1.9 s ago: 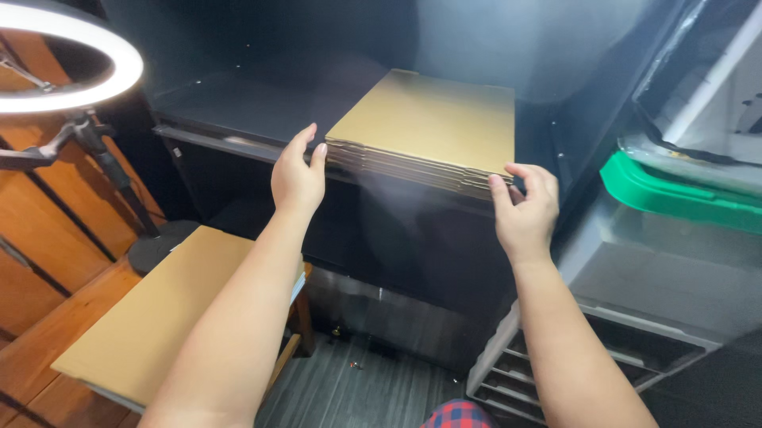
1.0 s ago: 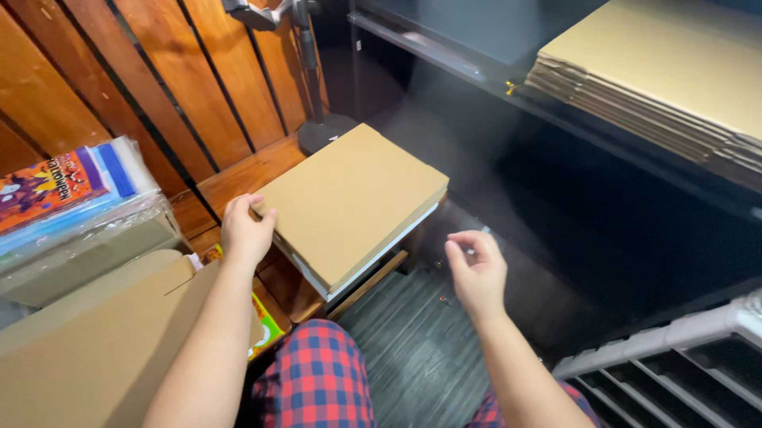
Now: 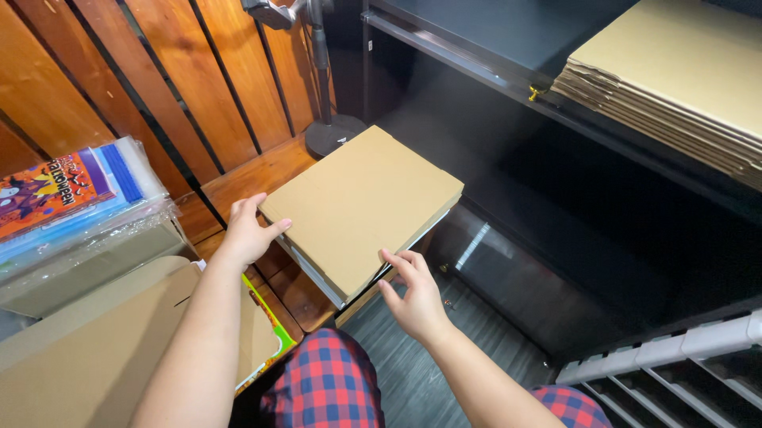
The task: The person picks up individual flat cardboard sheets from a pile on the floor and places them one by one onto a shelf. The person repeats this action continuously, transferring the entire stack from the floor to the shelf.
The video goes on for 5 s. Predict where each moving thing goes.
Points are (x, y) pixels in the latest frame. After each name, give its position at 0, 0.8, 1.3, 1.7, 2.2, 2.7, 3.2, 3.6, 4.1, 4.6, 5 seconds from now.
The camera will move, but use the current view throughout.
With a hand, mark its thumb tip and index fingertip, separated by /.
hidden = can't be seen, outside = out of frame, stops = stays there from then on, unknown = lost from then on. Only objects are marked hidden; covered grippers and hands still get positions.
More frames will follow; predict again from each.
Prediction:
flat brown cardboard sheet: (361, 204) (363, 208) (365, 211) (370, 211) (369, 211) (370, 209) (370, 209) (370, 209) (391, 172) (554, 71) (707, 61)
left hand: (289, 222)/(262, 197) (286, 226)/(261, 210) (304, 266)/(270, 245) (315, 285)/(283, 259) (325, 295)/(297, 272) (311, 278)/(287, 257) (310, 278)/(296, 254) (310, 276)/(295, 253) (304, 258)/(288, 226) (429, 154)/(399, 116) (559, 104)/(521, 77)
right hand: (380, 284)/(382, 253) (386, 286)/(394, 252) (400, 287)/(418, 239) (421, 270)/(440, 233) (433, 258)/(442, 237) (441, 256)/(447, 236) (438, 259)/(438, 241) (438, 257)/(436, 241) (476, 230)/(472, 207) (657, 163)/(660, 138) outside

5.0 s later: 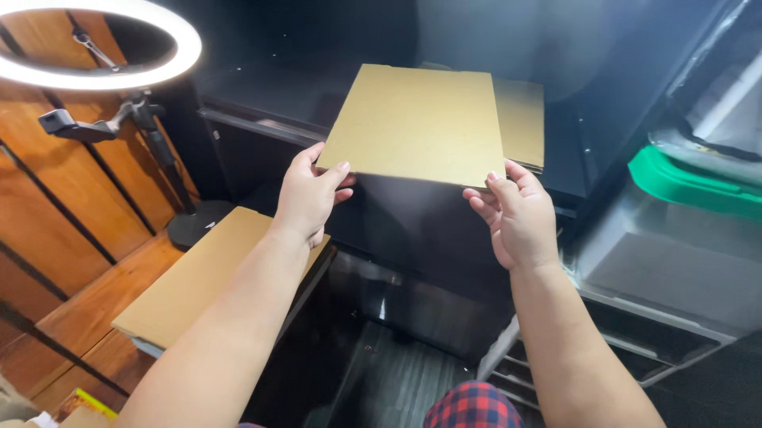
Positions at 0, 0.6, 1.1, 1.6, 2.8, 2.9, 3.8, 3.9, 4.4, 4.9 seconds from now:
flat brown cardboard sheet: (419, 121) (457, 121) (461, 120) (464, 114) (464, 109) (465, 108) (467, 118) stops
left hand: (346, 163)/(320, 147) (373, 145)/(355, 137) (360, 153)/(358, 144) (377, 141)/(380, 133) (388, 158)/(392, 127) (389, 161)/(391, 128) (311, 242)/(306, 219) (264, 272)/(256, 253) (167, 339)/(153, 326) (164, 337)/(127, 328)
right hand: (492, 174)/(497, 160) (501, 176)/(524, 166) (496, 191)/(508, 176) (512, 174)/(514, 168) (522, 163)/(520, 151) (521, 163)/(519, 151) (525, 188)/(534, 179) (501, 206)/(504, 202) (335, 306)/(331, 303) (272, 342)/(267, 320)

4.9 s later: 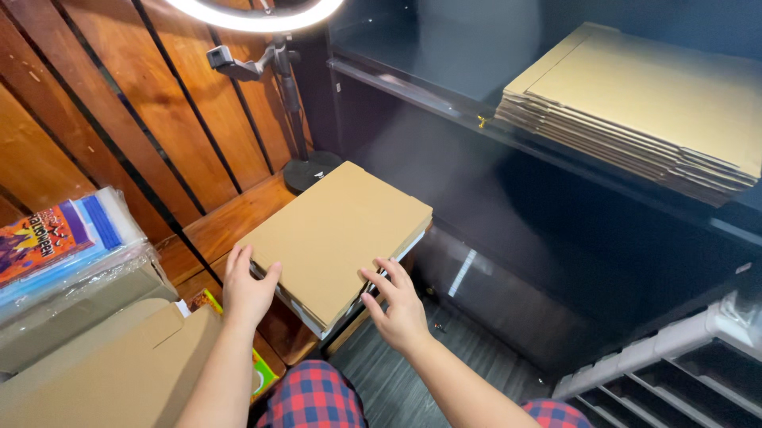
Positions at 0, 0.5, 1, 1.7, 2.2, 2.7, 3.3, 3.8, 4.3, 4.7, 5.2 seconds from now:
left hand: (276, 265)/(249, 249) (271, 254)/(247, 245) (254, 250)/(236, 241) (255, 251)/(237, 241) (243, 253)/(241, 256) (262, 259)/(252, 274) (277, 265)/(269, 258) (278, 268)/(264, 279) (281, 270)/(268, 278) (282, 268)/(268, 270) (286, 269)/(267, 260)
right hand: (365, 295)/(363, 273) (367, 301)/(361, 274) (372, 304)/(360, 273) (370, 295)/(369, 274) (377, 289)/(382, 267) (392, 277)/(407, 251) (404, 261)/(411, 257) (399, 279)/(408, 258) (400, 280)/(409, 260) (399, 280)/(408, 263) (403, 272)/(411, 254)

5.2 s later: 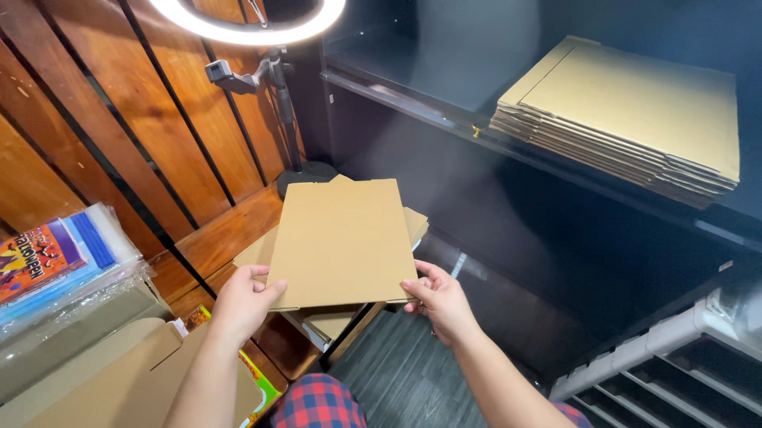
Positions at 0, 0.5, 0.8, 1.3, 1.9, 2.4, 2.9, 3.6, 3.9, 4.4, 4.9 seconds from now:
flat brown cardboard sheet: (343, 241) (387, 185) (492, 107) (621, 94) (649, 99) (664, 99) (661, 96) (654, 90) stops
left hand: (286, 283)/(266, 274) (296, 273)/(280, 228) (399, 197)/(358, 143) (523, 141)/(484, 96) (548, 130)/(517, 100) (517, 127)/(511, 110) (525, 121)/(523, 111) (538, 111)/(531, 98) (536, 110)/(533, 100) (538, 111)/(536, 102) (540, 110)/(539, 102)
right hand: (403, 282)/(410, 263) (478, 247)/(474, 214) (580, 188)/(585, 157) (690, 170)/(699, 158) (715, 169)/(729, 171) (702, 192)/(729, 176) (712, 185)/(729, 172) (715, 170)/(726, 155) stops

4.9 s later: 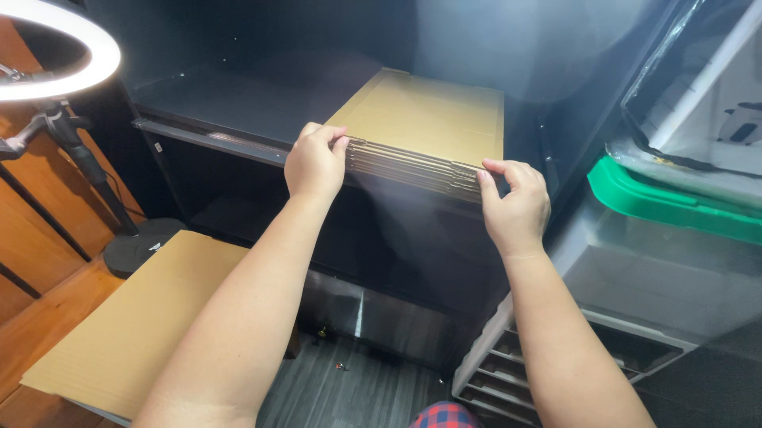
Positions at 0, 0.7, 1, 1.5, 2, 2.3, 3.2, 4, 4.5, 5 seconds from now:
left hand: (344, 140)/(344, 133) (328, 168)/(340, 134) (323, 176)/(340, 134) (322, 177)/(340, 133) (325, 176)/(340, 134) (325, 174)/(340, 134) (235, 243)/(232, 210) (89, 380)/(71, 370) (89, 380)/(70, 372) (82, 382)/(70, 374)
right hand: (482, 174)/(485, 164) (470, 194)/(484, 166) (468, 198)/(485, 165) (467, 200)/(486, 165) (466, 200)/(487, 164) (467, 201)/(486, 164) (468, 217)/(486, 201) (234, 349)/(231, 332) (194, 376)/(196, 352) (195, 375)/(200, 350)

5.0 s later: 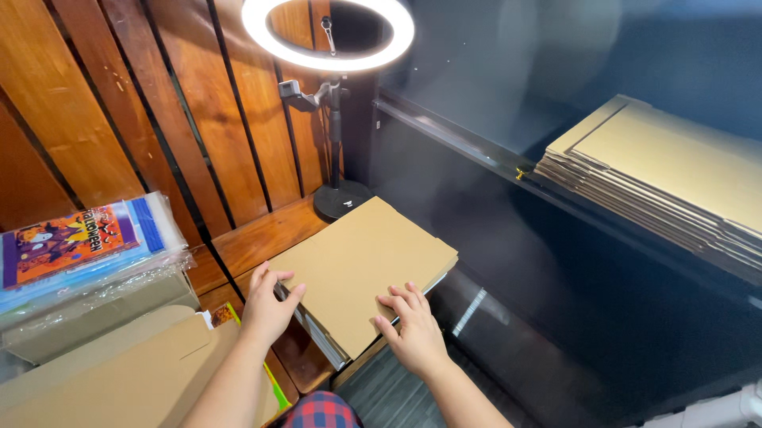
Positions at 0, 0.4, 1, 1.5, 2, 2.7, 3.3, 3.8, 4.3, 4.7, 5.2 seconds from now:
left hand: (301, 288)/(293, 278) (300, 288)/(293, 279) (300, 286)/(294, 278) (301, 286)/(293, 277) (300, 284)/(292, 277) (304, 293)/(291, 282) (307, 318)/(277, 297) (311, 325)/(293, 304) (323, 324)/(311, 298) stops
right hand: (376, 319)/(380, 301) (376, 319)/(380, 301) (376, 318)/(380, 301) (375, 318)/(380, 300) (383, 324)/(422, 301) (388, 325)/(406, 309) (422, 316)/(422, 295) (429, 306)/(431, 296) (419, 311)/(417, 291) stops

